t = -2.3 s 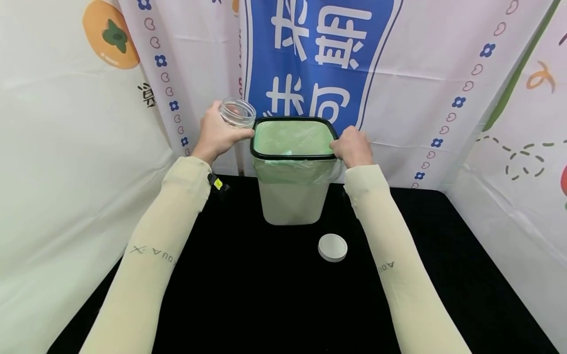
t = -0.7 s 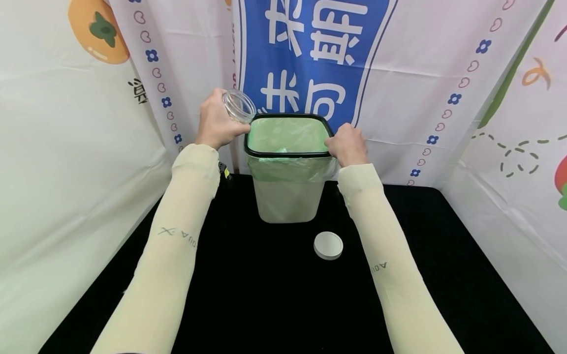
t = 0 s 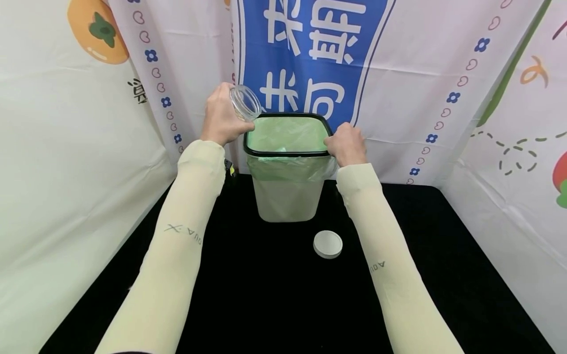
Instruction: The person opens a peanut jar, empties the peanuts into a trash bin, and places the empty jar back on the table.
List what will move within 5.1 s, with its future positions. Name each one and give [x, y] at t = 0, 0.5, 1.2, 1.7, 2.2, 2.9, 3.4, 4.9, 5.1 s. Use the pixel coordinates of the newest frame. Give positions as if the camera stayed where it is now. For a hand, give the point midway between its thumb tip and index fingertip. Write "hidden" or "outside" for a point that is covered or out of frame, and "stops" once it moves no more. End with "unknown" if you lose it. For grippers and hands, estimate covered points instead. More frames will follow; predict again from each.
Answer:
clear plastic jar: [241, 105] [246, 105] [251, 104] [252, 106] [255, 106] [256, 106] [256, 108] [259, 108] [261, 109]

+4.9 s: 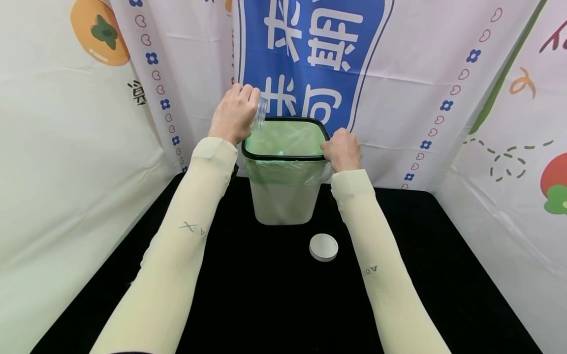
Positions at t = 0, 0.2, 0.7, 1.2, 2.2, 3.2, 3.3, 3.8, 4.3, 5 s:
clear plastic jar: [259, 112] [260, 112] [262, 114] [264, 115] [265, 118] [268, 120] [269, 120] [270, 121] stops
left hand: [242, 106] [244, 106] [246, 106] [248, 105] [249, 104] [253, 105] [254, 105] [257, 107] stops

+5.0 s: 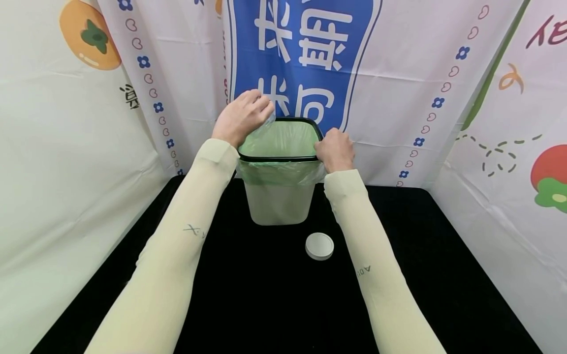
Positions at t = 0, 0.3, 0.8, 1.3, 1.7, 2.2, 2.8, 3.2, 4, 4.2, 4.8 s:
left hand: [250, 108] [252, 109] [255, 109] [257, 111] [260, 113] [260, 114] [256, 114] [255, 112] [252, 113] [251, 114] [247, 115]

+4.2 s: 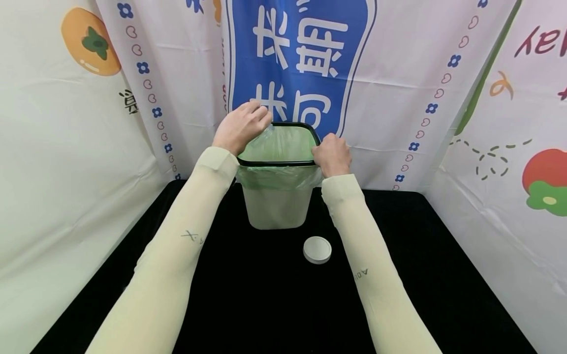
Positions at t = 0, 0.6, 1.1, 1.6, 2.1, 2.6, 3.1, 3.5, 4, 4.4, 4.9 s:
clear plastic jar: [263, 132] [262, 131] [260, 129] [259, 129] [258, 125] [257, 124] [256, 121] [254, 121] stops

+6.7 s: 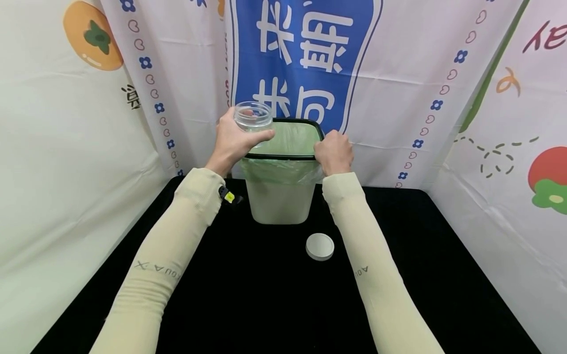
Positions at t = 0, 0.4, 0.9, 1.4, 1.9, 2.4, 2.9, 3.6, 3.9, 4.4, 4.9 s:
clear plastic jar: [253, 121] [255, 126] [257, 132] [262, 140] [265, 149] [265, 157] [263, 165] [267, 175] [268, 179] [269, 184] [271, 189]
left hand: [254, 120] [257, 128] [259, 132] [267, 140] [269, 146] [269, 156] [268, 163] [271, 174] [273, 178] [273, 183] [274, 187]

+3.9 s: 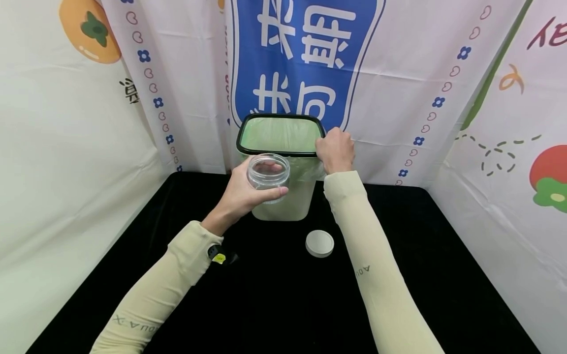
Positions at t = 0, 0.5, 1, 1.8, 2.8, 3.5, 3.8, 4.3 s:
clear plastic jar: [268, 176] [270, 181] [271, 186] [273, 194] [277, 204] [278, 213] [279, 216] [279, 219]
left hand: [273, 175] [274, 180] [275, 184] [276, 191] [280, 201] [280, 209] [282, 213] [282, 215]

